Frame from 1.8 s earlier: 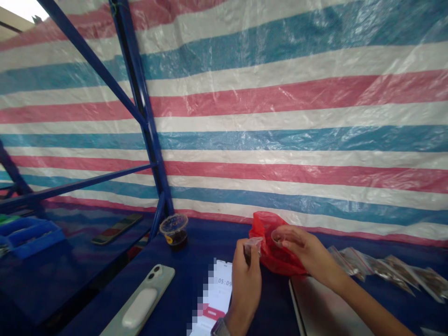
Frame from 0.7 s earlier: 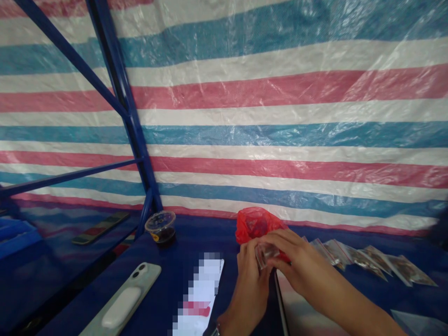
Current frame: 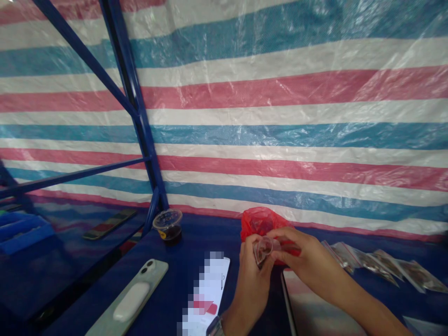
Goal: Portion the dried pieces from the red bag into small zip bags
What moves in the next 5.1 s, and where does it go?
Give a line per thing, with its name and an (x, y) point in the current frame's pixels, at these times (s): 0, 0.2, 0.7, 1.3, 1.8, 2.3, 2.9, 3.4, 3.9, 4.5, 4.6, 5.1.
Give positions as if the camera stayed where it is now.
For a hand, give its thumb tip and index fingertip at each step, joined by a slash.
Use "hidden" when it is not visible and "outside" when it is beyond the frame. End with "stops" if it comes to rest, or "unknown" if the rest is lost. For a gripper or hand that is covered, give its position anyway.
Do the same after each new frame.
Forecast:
small clear zip bag of dried pieces: (260, 254) (258, 254) (258, 254) (306, 280) (325, 313) (325, 313) (325, 313) (325, 313) (285, 252) (278, 251) stops
small clear plastic scoop cup: (266, 245) (269, 234) (259, 227) hidden hidden hidden hidden hidden hidden hidden hidden hidden
left hand: (274, 249)/(265, 241) (270, 248)/(265, 241) (276, 251)/(262, 234) (315, 300)/(289, 245) (283, 261)/(285, 257) (279, 266)/(290, 279) (276, 267)/(288, 281) (288, 269)/(296, 278) (278, 238)/(285, 242) (274, 242)/(280, 239) (274, 242)/(282, 243) (275, 243)/(282, 245)
right hand: (273, 252)/(263, 241) (272, 242)/(268, 232) (268, 240)/(259, 232) (319, 260)/(315, 269) (342, 265)/(332, 269) (345, 267)/(334, 270) (336, 273)/(327, 278) (326, 274)/(322, 283) (278, 224)/(279, 234) (264, 227)/(270, 241) stops

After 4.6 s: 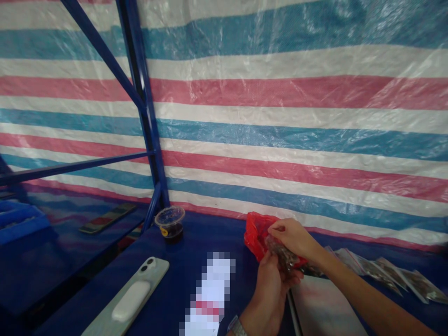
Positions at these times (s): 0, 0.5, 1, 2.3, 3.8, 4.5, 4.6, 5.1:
small clear zip bag of dried pieces: (283, 256) (282, 255) (285, 250) (324, 313) (326, 307) (325, 294) (323, 292) (326, 294)
left hand: (278, 244)/(286, 246) (280, 246)/(286, 248) (286, 254)/(279, 235) (278, 263)/(288, 261) (296, 267)/(298, 259) (310, 266)/(312, 278) (310, 266)/(312, 278) (315, 270)/(315, 286)
right hand: (270, 229)/(277, 243) (272, 230)/(274, 242) (296, 241)/(292, 243) (359, 274)/(347, 274) (329, 274)/(326, 282) (338, 270)/(344, 262) (337, 270)/(340, 259) (340, 274)/(342, 260)

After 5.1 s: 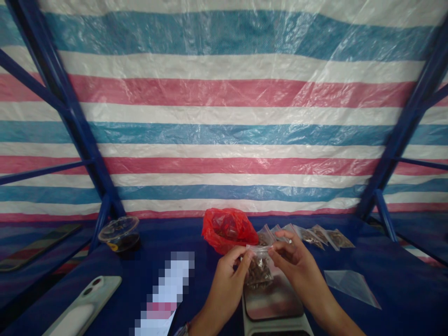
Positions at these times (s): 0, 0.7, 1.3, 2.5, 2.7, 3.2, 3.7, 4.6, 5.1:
small clear zip bag of dried pieces: (258, 267) (257, 267) (257, 267) (262, 270) (263, 272) (263, 272) (263, 274) (256, 269) (346, 217)
left hand: (253, 249)/(256, 262) (252, 251)/(258, 259) (253, 251)/(257, 261) (259, 252)/(262, 260) (261, 254)/(265, 259) (260, 255)/(263, 261) (261, 254)/(262, 260) (252, 252)/(253, 270) (232, 243)/(243, 250)
right hand: (267, 248)/(276, 236) (266, 250)/(276, 239) (263, 252)/(269, 238) (264, 250)/(269, 235) (266, 249)/(271, 235) (262, 251)/(267, 241) (260, 252)/(265, 242) (257, 254)/(266, 240) (336, 214)/(340, 215)

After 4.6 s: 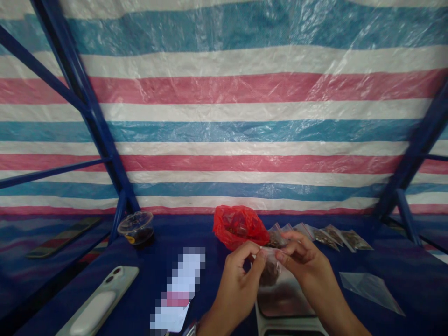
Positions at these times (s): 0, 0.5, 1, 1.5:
small clear zip bag of dried pieces: (270, 266) (366, 217) (330, 232) (318, 237)
left hand: (266, 249)/(267, 268) (245, 239)/(255, 247) (238, 240)/(245, 255) (248, 259)/(254, 275)
right hand: (272, 251)/(280, 238) (354, 214)/(358, 215) (327, 242)/(316, 235) (315, 236)/(307, 232)

